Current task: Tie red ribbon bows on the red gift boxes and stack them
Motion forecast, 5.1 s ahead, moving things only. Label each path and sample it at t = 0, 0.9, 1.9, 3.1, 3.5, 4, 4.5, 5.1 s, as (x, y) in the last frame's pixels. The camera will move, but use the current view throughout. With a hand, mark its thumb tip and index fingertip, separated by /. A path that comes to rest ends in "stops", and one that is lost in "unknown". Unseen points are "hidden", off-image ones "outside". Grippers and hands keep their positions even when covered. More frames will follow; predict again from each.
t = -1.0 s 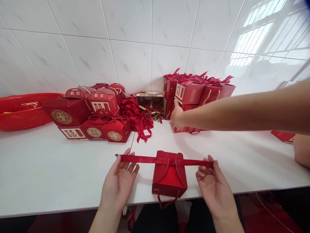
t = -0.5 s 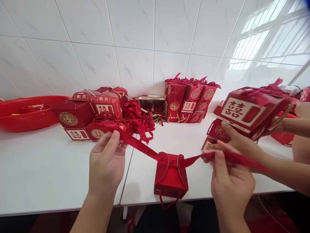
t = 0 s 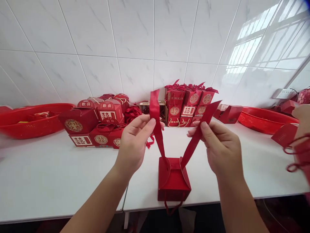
red satin ribbon: (174, 166) (175, 155) (173, 168) (173, 173) (179, 170) (173, 167) (175, 167) (173, 170)
left hand: (155, 121)/(156, 119) (172, 140)/(176, 152) (124, 184)/(122, 184) (154, 177)/(153, 182) (172, 170)/(176, 178) (165, 171)/(172, 172) (168, 175)/(178, 171) (169, 170)/(173, 178)
right hand: (202, 124)/(195, 126) (192, 149)/(178, 149) (222, 173)/(222, 167) (200, 182)/(210, 195) (190, 164)/(186, 168) (176, 172)/(176, 179) (179, 174)/(181, 173) (182, 179)/(184, 178)

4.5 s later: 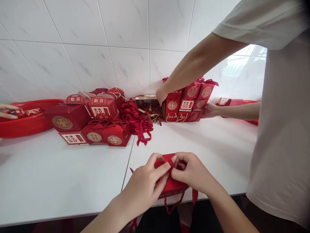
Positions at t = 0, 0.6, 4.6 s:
red gift box with cord handle: (172, 176) (170, 182) (169, 175)
red satin ribbon: (171, 165) (169, 169) (162, 165)
left hand: (164, 175)/(174, 169) (164, 170)/(169, 177) (153, 122)/(151, 117)
right hand: (175, 174)/(177, 172) (178, 178)/(180, 178) (172, 181)/(178, 155)

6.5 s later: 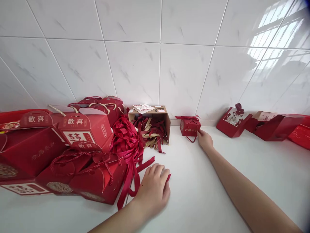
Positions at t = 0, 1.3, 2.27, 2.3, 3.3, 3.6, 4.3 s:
open cardboard box of ribbons: (149, 125) (150, 124) (163, 125) stops
right hand: (196, 133)/(198, 132) (164, 139)/(170, 145) (178, 141)/(181, 140) (178, 141)/(181, 141) (176, 152)/(177, 148) (176, 149)/(177, 147) (176, 146)/(176, 142)

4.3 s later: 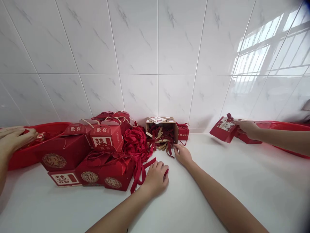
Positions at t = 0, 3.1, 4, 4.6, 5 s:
red gift box with cord handle: (117, 173) (164, 201) (170, 207) (172, 209) (173, 215)
red satin ribbon: (166, 173) (280, 213) (216, 225) (213, 231) (211, 231)
left hand: (166, 175)/(169, 171) (160, 192)/(152, 164) (163, 197)/(159, 173) (164, 201)/(161, 173) (171, 205)/(172, 198)
right hand: (173, 149)/(173, 145) (237, 166)/(230, 164) (194, 189)/(194, 188) (191, 193)/(191, 193) (187, 194)/(187, 193)

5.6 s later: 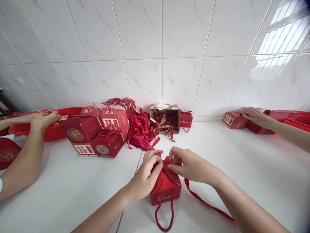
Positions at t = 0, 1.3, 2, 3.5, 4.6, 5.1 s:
red gift box with cord handle: (165, 184) (171, 190) (171, 190) (174, 188) stops
red satin ribbon: (192, 193) (161, 169) (161, 171) (179, 177) (177, 179) (180, 183)
left hand: (162, 163)/(163, 170) (163, 187)/(154, 166) (151, 169)/(158, 165) (148, 157)/(146, 160) (164, 176)/(144, 178) (165, 177)/(150, 181)
right hand: (171, 164)/(172, 163) (166, 166)/(165, 174) (167, 172)/(169, 180) (183, 161)/(184, 165) (201, 181)/(206, 191) (196, 198)/(202, 200)

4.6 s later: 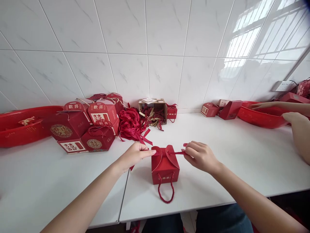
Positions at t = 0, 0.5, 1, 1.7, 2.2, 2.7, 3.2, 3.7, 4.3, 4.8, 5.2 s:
red satin ribbon: (167, 153) (169, 154) (166, 150) (166, 153) (165, 152) (165, 151) (168, 150) (169, 125) (166, 130) (166, 133) (161, 143)
left hand: (157, 152)/(141, 157) (158, 151)/(146, 157) (153, 150)/(139, 158) (148, 176)/(153, 168) (133, 154)/(136, 149) (123, 136)/(123, 133) (154, 98)/(160, 99) (172, 116)/(157, 90) (165, 126)/(157, 99) (164, 133)/(160, 109) (156, 130)/(158, 123)
right hand: (184, 151)/(188, 159) (182, 162)/(185, 165) (191, 147)/(189, 152) (183, 168)/(179, 164) (194, 150)/(195, 152) (204, 136)/(200, 135) (189, 107)/(186, 115) (174, 116)/(169, 117) (161, 140)/(160, 128) (171, 128)/(169, 141) (175, 142)/(163, 141)

